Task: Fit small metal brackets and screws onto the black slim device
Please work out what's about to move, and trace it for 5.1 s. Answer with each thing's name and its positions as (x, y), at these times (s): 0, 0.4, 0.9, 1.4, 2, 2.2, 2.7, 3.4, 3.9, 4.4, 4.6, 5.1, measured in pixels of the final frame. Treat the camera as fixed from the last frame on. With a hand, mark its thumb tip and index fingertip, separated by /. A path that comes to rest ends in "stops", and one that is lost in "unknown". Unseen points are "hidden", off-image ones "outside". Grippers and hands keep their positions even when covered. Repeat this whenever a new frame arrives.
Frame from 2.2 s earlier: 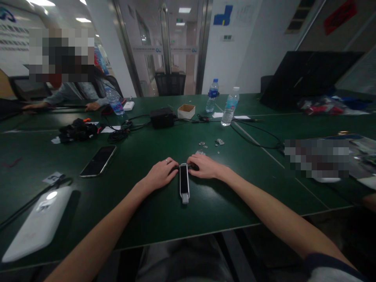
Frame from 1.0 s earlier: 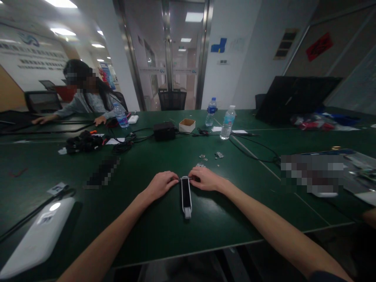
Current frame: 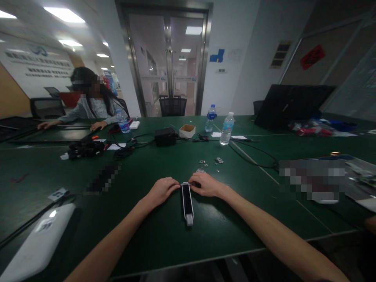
small flat metal bracket: (200, 172) (200, 172) hidden hidden hidden hidden hidden hidden hidden hidden hidden (189, 178)
right hand: (191, 187)/(190, 186) (191, 187)/(189, 186) (192, 185)/(191, 183) (192, 177)/(193, 171) (195, 177)/(193, 173) (196, 177)/(194, 175) (195, 179)/(194, 177) (196, 180)/(195, 177) (198, 177)/(194, 174) (195, 177)/(194, 173) (193, 175)/(191, 172) (187, 183)/(184, 177)

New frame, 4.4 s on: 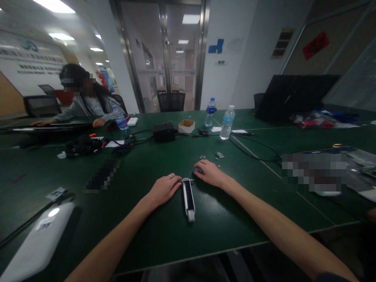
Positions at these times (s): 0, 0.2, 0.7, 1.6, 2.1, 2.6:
small flat metal bracket: hidden hidden (189, 174) (171, 180) (174, 184) (168, 180)
left hand: (180, 183)/(182, 181) (181, 184)/(182, 180) (181, 181)/(182, 178) (171, 174)/(171, 180) (173, 177)/(175, 182) (167, 174)/(167, 174)
right hand: (195, 173)/(194, 168) (193, 171)/(191, 168) (187, 179)/(184, 173) (192, 178)/(189, 177) (193, 181)/(192, 181) (209, 161)/(208, 159)

